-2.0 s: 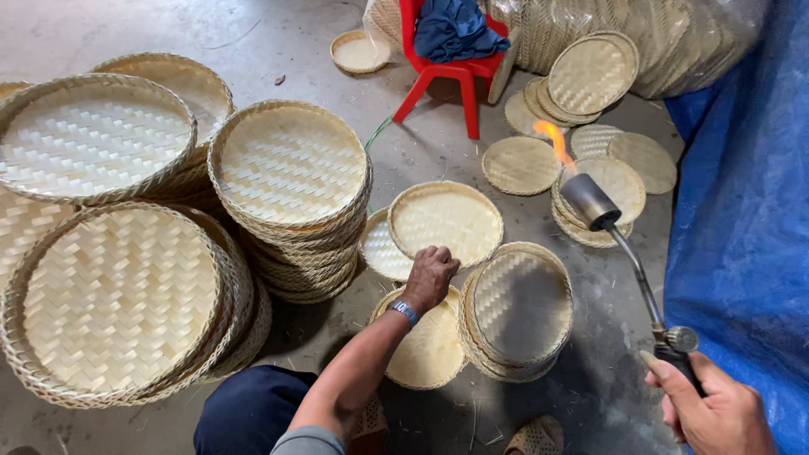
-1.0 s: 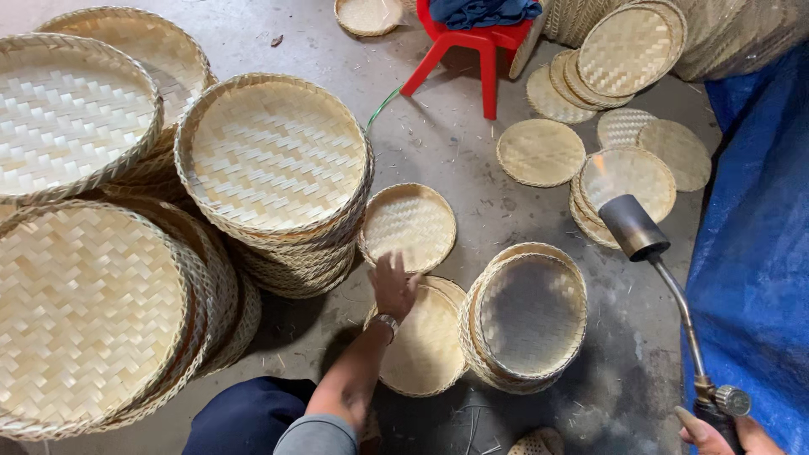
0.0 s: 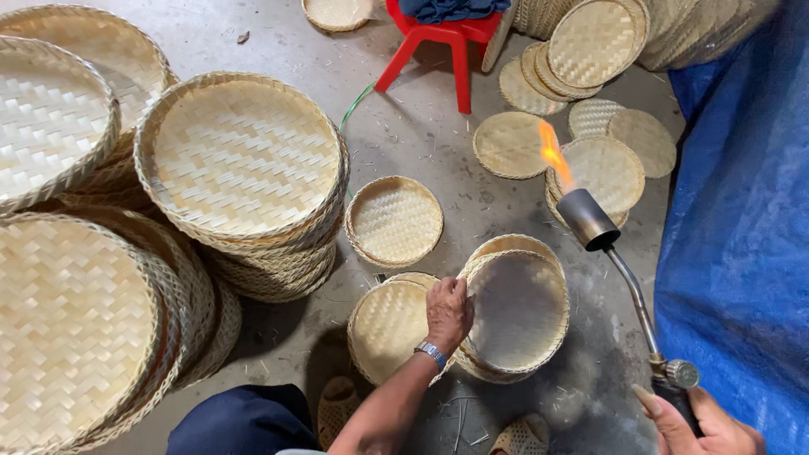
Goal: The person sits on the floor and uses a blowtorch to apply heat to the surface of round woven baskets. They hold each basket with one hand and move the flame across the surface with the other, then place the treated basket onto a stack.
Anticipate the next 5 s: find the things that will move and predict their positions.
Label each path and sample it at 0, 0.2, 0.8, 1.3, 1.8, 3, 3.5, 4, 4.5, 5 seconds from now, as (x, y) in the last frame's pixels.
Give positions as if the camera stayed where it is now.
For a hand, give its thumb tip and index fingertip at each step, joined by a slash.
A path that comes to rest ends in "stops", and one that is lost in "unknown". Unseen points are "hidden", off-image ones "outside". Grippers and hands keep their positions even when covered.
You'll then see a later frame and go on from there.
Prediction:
gas blowtorch: (635, 293) (631, 296) (544, 356) (565, 338) (592, 331) (507, 342) (572, 324) (613, 250) (553, 266) (554, 316)
small round woven basket: (516, 310) (500, 317) (444, 228) (438, 218) (436, 229) (449, 244) (433, 232) (489, 297) (470, 367) (448, 281)
left hand: (479, 291)/(469, 275) (469, 287)/(463, 279) (410, 248)/(398, 235) (388, 242)/(380, 225) (369, 236)/(372, 215) (373, 243)/(382, 227) (356, 244)/(358, 224) (403, 313)/(408, 292) (431, 278)/(437, 268) (387, 259)/(393, 246)
right hand: (649, 396)/(658, 389) (642, 397)/(647, 385) (587, 432)/(585, 423) (590, 410)/(599, 423) (610, 401)/(618, 423) (550, 412)/(554, 401) (596, 407)/(594, 384) (570, 330)/(589, 324) (561, 353)/(573, 335) (577, 392)/(577, 379)

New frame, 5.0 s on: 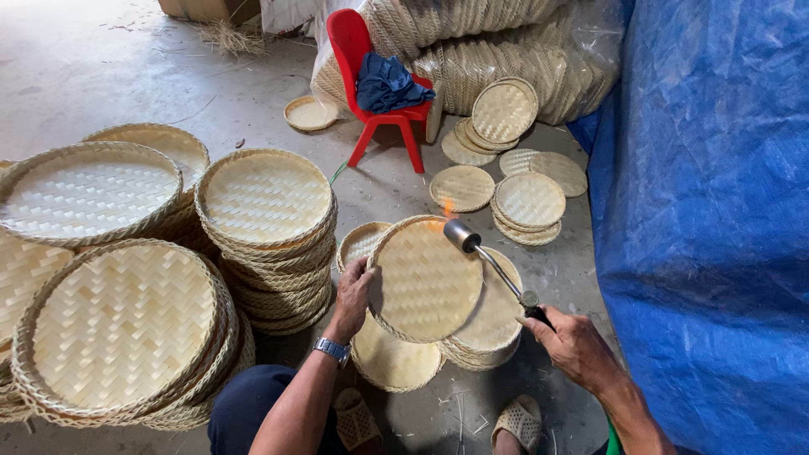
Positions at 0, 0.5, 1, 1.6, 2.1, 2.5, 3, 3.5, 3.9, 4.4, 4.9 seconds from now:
gas blowtorch: (501, 274) (511, 280) (477, 327) (514, 269) (535, 267) (477, 288) (485, 281) (477, 274) (496, 267) (502, 284) (494, 308)
small round woven basket: (425, 278) (403, 250) (386, 231) (430, 289) (434, 269) (402, 271) (406, 265) (402, 253) (399, 253) (392, 236) (377, 230)
left hand: (374, 269)/(378, 260) (352, 263)/(351, 252) (344, 263)/(338, 251) (398, 285)/(391, 262) (412, 287)/(403, 281) (371, 266)/(378, 268) (353, 258)/(365, 262) (358, 258)/(371, 253) (341, 252)/(357, 249) (327, 248)/(339, 240) (318, 254)/(326, 240)
right hand: (528, 323)/(529, 319) (538, 331)/(535, 330) (519, 368)/(511, 372) (540, 316)/(544, 329) (553, 316)/(555, 327) (515, 342)/(520, 359) (532, 331)/(529, 338) (507, 332)/(511, 342) (536, 315)/(540, 332) (541, 336)/(545, 354) (544, 366)/(536, 370)

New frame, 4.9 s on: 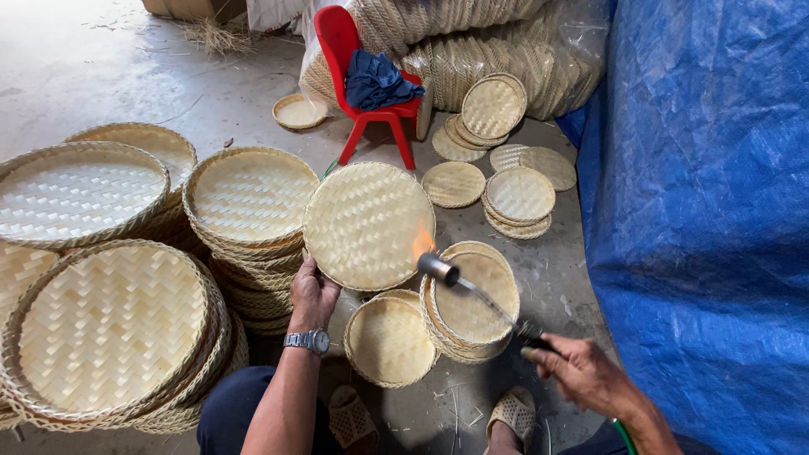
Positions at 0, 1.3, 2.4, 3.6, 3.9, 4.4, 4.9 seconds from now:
gas blowtorch: (487, 301) (458, 299) (472, 299) (542, 256) (547, 265) (565, 294) (551, 296)
small round woven basket: (369, 226) (390, 260) (375, 284) (392, 251) (392, 251) (390, 246) (371, 236)
left hand: (310, 252)/(318, 238) (352, 252)/(364, 242) (333, 250)/(374, 254) (375, 345)/(351, 319) (385, 293)/(371, 290) (388, 268)/(384, 275) (370, 271)/(351, 277)
right hand: (537, 356)/(529, 360) (514, 337)/(507, 339) (524, 342)/(520, 343) (571, 317)/(573, 329) (582, 334)/(585, 337) (581, 353)/(587, 346) (571, 354)/(580, 343)

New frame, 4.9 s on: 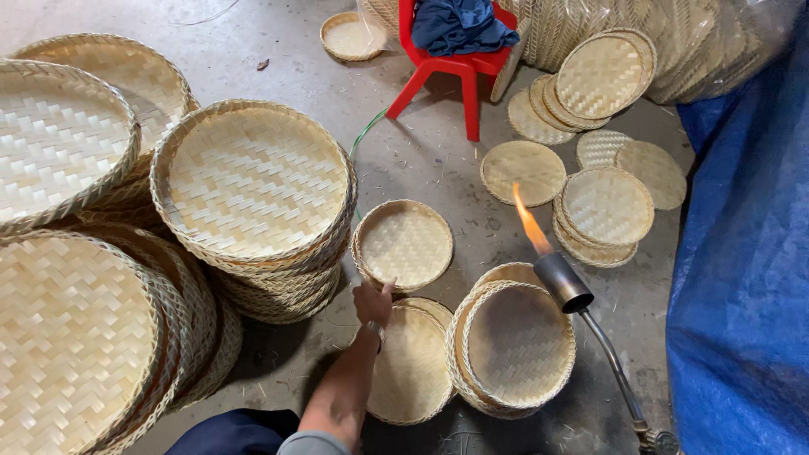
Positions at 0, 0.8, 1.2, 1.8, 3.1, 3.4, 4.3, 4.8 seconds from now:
gas blowtorch: (609, 354) (555, 336) (504, 362) (529, 349) (550, 353) (530, 380) (528, 349) (605, 306)
small round woven basket: (403, 244) (387, 424) stops
small round woven basket: (404, 363) (396, 383) (395, 325) (414, 302) (412, 281) (401, 262) (396, 253) (406, 249)
left hand: (395, 272)/(371, 272) (360, 337)/(357, 325) (350, 294)/(351, 274) (351, 278)/(350, 256) (349, 274)/(345, 255) (338, 269)/(333, 249) (340, 274)/(334, 253) (366, 299)/(363, 285)
right hand: (616, 435)/(630, 424) (589, 432)/(597, 410) (553, 443)/(546, 425) (575, 436)/(575, 443) (579, 430)/(570, 428) outside/(556, 453) (554, 416)/(552, 427) (603, 396)/(590, 410)

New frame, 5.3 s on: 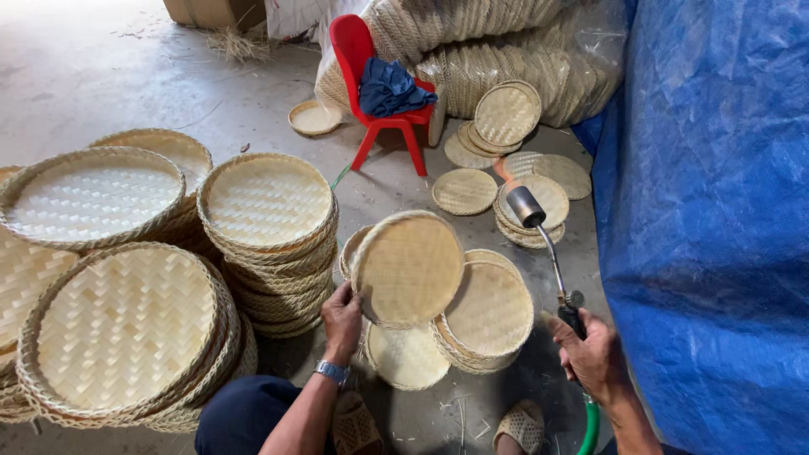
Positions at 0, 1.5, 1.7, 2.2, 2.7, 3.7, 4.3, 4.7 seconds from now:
gas blowtorch: (554, 259) (460, 295) (455, 328) (479, 322) (493, 301) (495, 270) (483, 284) (521, 283)
small round woven basket: (407, 269) (404, 260) (378, 244) (379, 238) (386, 251) (396, 269) (420, 297) (425, 308)
left hand: (367, 288)/(367, 284) (356, 270)/(356, 264) (337, 265)/(335, 259) (334, 263)/(335, 255) (335, 262)/(334, 255) (343, 250)/(345, 247) (384, 288)/(381, 263) (388, 307)/(384, 296)
right hand: (550, 320)/(558, 336) (493, 350)/(494, 350) (496, 373)/(492, 364) (512, 362)/(512, 364) (523, 344)/(535, 361) (525, 314)/(538, 340) (513, 328)/(523, 347) (547, 332)/(556, 357)

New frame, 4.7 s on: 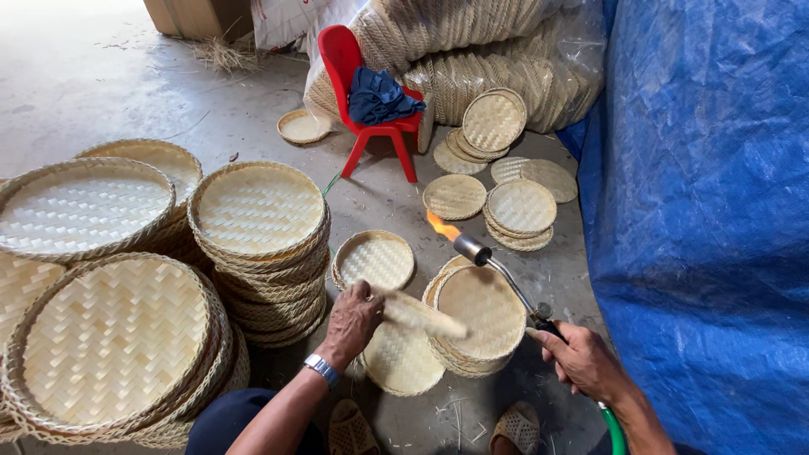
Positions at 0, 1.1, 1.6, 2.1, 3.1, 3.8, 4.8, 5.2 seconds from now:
gas blowtorch: (512, 284) (466, 301) (476, 285) (488, 283) (524, 287) (504, 325) (531, 264) (541, 264)
small round woven basket: (418, 312) (393, 276) (385, 265) (384, 251) (392, 260) (386, 256) (394, 264) (384, 239)
left hand: (382, 312)/(378, 301) (335, 265)/(348, 269) (328, 263)/(340, 262) (320, 259)/(334, 248) (330, 263)/(342, 250) (325, 256)/(337, 245) (379, 258)/(387, 249) (404, 278)/(396, 259)
right hand: (539, 332)/(549, 356) (511, 350)/(514, 367) (509, 331)/(520, 354) (527, 333)/(537, 355) (563, 328)/(574, 356) (552, 372)/(557, 394) (563, 311)/(564, 324) (570, 313)/(579, 334)

